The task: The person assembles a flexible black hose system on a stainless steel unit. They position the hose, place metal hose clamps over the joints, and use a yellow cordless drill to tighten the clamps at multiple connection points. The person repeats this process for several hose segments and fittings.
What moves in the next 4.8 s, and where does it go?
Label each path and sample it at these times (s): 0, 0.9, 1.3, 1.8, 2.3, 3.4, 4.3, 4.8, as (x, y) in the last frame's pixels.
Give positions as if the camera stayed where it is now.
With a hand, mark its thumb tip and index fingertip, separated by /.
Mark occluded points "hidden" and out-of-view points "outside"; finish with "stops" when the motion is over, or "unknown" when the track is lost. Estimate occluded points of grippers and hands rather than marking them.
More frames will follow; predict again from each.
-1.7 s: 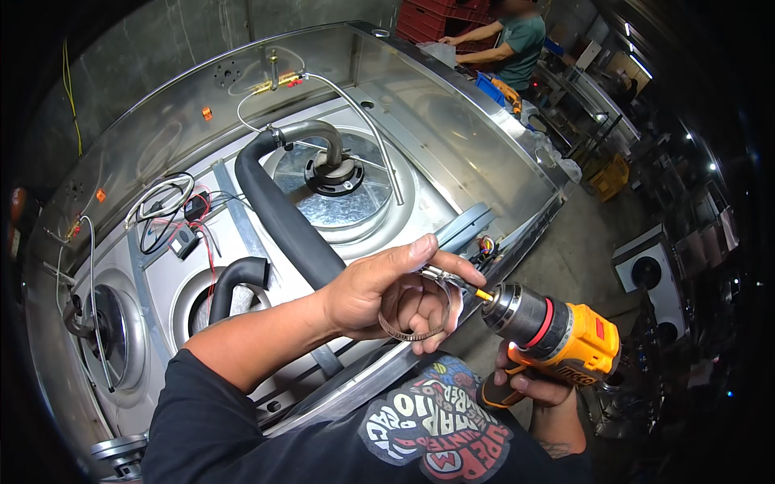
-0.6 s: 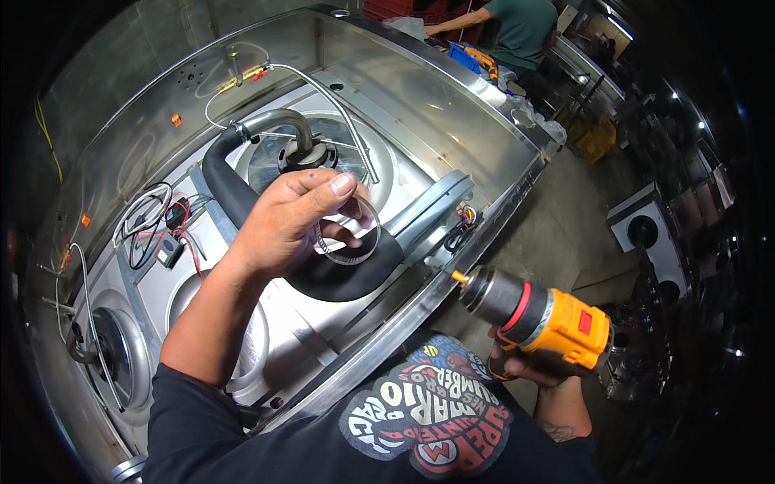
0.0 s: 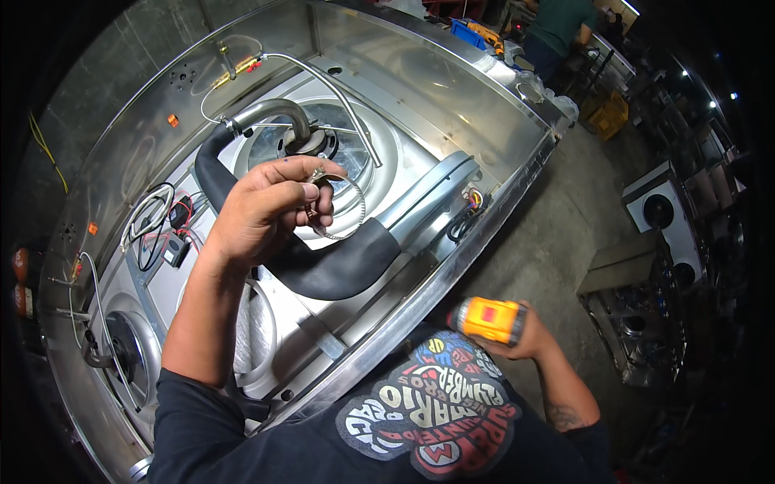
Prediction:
yellow cordless drill: (490, 321) (409, 296) (350, 310) (329, 318) (329, 318) hidden (311, 297) (462, 361)
metal hose clamp: (335, 206) (341, 208) (334, 209) (387, 288) (416, 224) (360, 239) hidden hidden
thick black rubber hose: (220, 188) (220, 188) (220, 188) (220, 188) (248, 230) (227, 234) (249, 261) (249, 261)
left hand: (313, 171)/(342, 173) (333, 198)/(333, 177) (332, 205)/(338, 182) (389, 271)/(376, 182) (366, 310)/(334, 260) (357, 253)/(361, 216) (222, 380)/(203, 355) (450, 410)/(437, 394)
right hand: (475, 353)/(476, 321) (420, 324)/(414, 295) (368, 314)/(356, 291) (431, 309)/(433, 243) (433, 227)/(423, 190) (391, 252)/(376, 223) (332, 301)/(328, 290) (468, 403)/(444, 381)

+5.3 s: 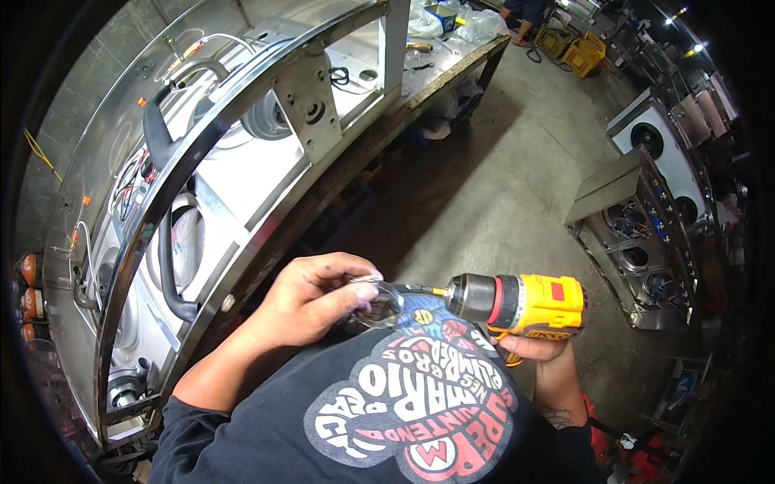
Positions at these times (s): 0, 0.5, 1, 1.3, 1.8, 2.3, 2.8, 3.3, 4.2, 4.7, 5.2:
yellow cordless drill: (530, 307) (524, 309) (522, 309) (523, 301) (414, 298) (484, 303) (503, 319) (324, 222) (230, 144) stops
metal hose clamp: (375, 302) (390, 309) (383, 313) (374, 307) (318, 324) (363, 306) (414, 284) (129, 184) (195, 114) (225, 77) (201, 112)
thick black rubber hose: (157, 136) (157, 136) (157, 136) (157, 136) (157, 136) (157, 136) (157, 136) (157, 136) (157, 136) (169, 150) (150, 143)
left hand: (364, 289)/(371, 280) (387, 306)/(388, 290) (385, 316)/(385, 296) (382, 311)/(382, 291) (330, 311)/(333, 280) (394, 269)/(401, 260) (400, 272)/(409, 255) (129, 194)/(146, 167) (187, 125)/(203, 91) (218, 200)/(218, 151) (184, 193)/(188, 146)
right hand: (504, 347)/(499, 300) (499, 347)/(497, 319) (491, 348)/(492, 303) (492, 346)/(491, 295) (431, 345)/(413, 306) (476, 355)/(475, 305) (488, 351)/(483, 319) (337, 233)/(312, 196) (222, 125)/(221, 106) (238, 56)/(242, 66) (219, 140)/(203, 107)

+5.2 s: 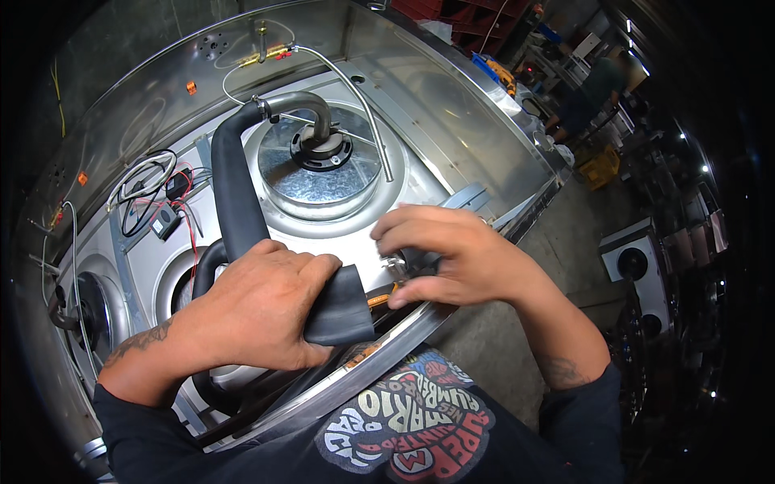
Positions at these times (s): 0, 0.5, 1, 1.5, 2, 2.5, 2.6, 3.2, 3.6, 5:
metal hose clamp: (395, 266) (391, 261) (412, 247) (429, 240) (418, 233) (418, 233) (418, 233) (418, 233) (425, 238) (420, 249)
thick black rubber hose: (246, 230) (255, 235) (255, 236) (273, 230) (259, 218) (269, 227) (268, 223) (268, 229) (269, 225) (261, 206)
left hand: (319, 347)/(325, 274) (335, 346)/(340, 272) (334, 348)/(341, 273) (369, 315)/(366, 250) (359, 331)/(352, 245) (363, 323)/(360, 244) (364, 322)/(357, 247) (346, 314)/(346, 276) (355, 300)/(347, 264) (364, 300)/(340, 246)
right hand: (402, 307)/(387, 248) (405, 293)/(383, 246) (413, 278)/(399, 234) (422, 280)/(401, 223) (388, 311)/(404, 283) (385, 296)/(372, 215) (383, 282)/(365, 214) (461, 229)/(433, 169) (445, 257)/(412, 211) (433, 257)/(409, 232)

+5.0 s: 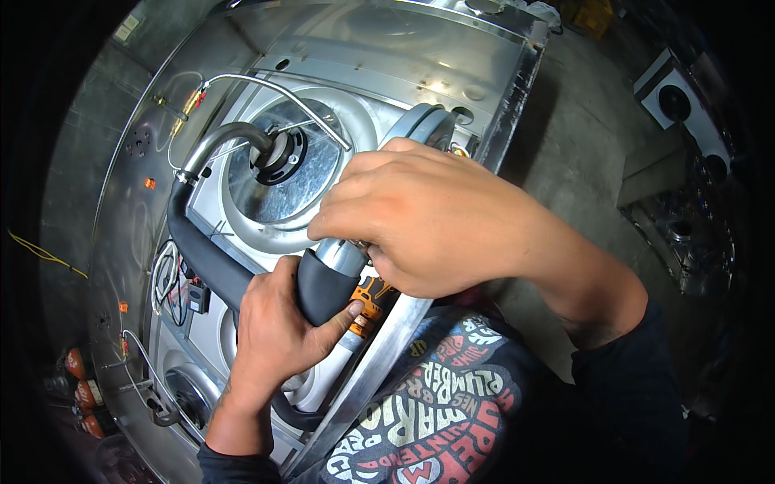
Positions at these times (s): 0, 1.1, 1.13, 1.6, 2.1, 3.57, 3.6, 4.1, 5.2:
metal hose clamp: (360, 248) (360, 247) (361, 246) (360, 250) (359, 245) (356, 250) (355, 251) (356, 238) (345, 228)
thick black rubber hose: (220, 272) (216, 274) (216, 274) (217, 277) (217, 271) (227, 282) (227, 284) (231, 275) (237, 271)
left hand: (354, 309)/(305, 267) (354, 307)/(306, 284) (353, 308)/(305, 282) (351, 308)/(304, 285) (357, 302)/(312, 276) (362, 309)/(322, 267) (362, 311)/(322, 269) (357, 298)/(312, 255) (382, 270)/(327, 252)
right hand: (386, 245)/(341, 231) (385, 244)/(338, 232) (384, 244)/(338, 232) (383, 248)/(338, 234) (382, 244)/(338, 231) (389, 249)/(345, 241) (389, 250)/(346, 242) (391, 233)/(356, 228) (386, 228)/(347, 215)

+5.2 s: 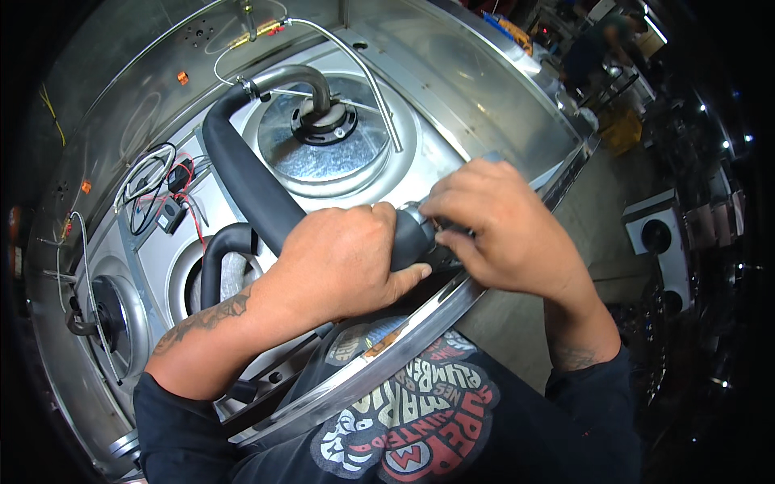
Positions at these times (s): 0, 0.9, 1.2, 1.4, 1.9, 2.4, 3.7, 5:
yellow cordless drill: hidden (359, 285) (340, 283) (334, 292) (443, 340) (626, 369) (558, 317) (568, 273)
metal hose clamp: (427, 223) (399, 221) (389, 215) (390, 224) (409, 246) (418, 261) (427, 248) (425, 243)
thick black rubber hose: (269, 212) (261, 176) (266, 182) (261, 198) (269, 225) (270, 230) (275, 229) (273, 223)
left hand: (420, 272)/(371, 236) (414, 217)/(385, 191) (390, 248)/(360, 197) (389, 255)/(359, 206) (408, 273)/(375, 232) (379, 297)/(383, 242) (410, 281)/(400, 229) (400, 290)/(381, 228)
right hand: (448, 238)/(429, 213) (404, 318)/(389, 305) (355, 284)/(354, 264) (336, 269)/(329, 257) (460, 362)/(444, 327) (589, 412)/(597, 354) (530, 371)/(537, 261) (542, 365)/(532, 254)

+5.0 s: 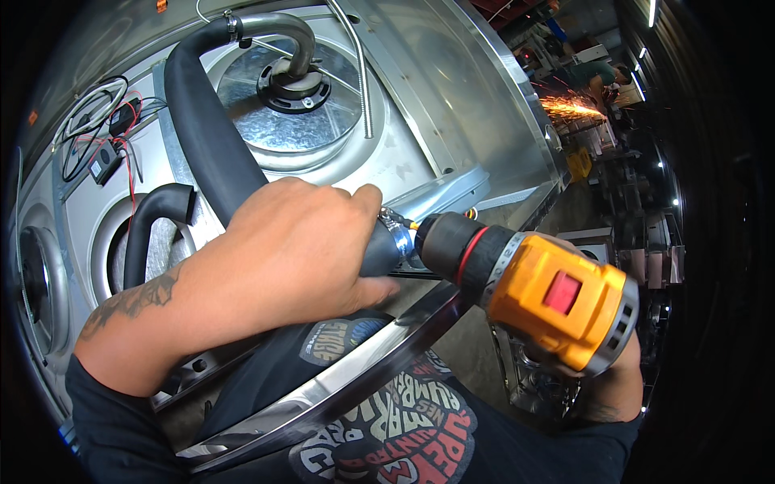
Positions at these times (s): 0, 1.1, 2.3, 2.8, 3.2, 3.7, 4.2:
yellow cordless drill: (545, 290) (530, 294) (547, 263) (553, 264) (552, 290) (558, 283) (570, 277)
left hand: (365, 282)/(351, 209) (373, 274)/(360, 211) (329, 281)/(340, 198) (338, 283)/(361, 200) (339, 286)/(359, 203) (339, 282)/(361, 201) (335, 290)/(359, 208)
right hand: (510, 373)/(514, 267) (516, 334)/(504, 240) (527, 293)/(496, 216) (550, 249)/(509, 196) (549, 256)/(513, 207) (555, 251)/(512, 200) (535, 275)/(518, 219)

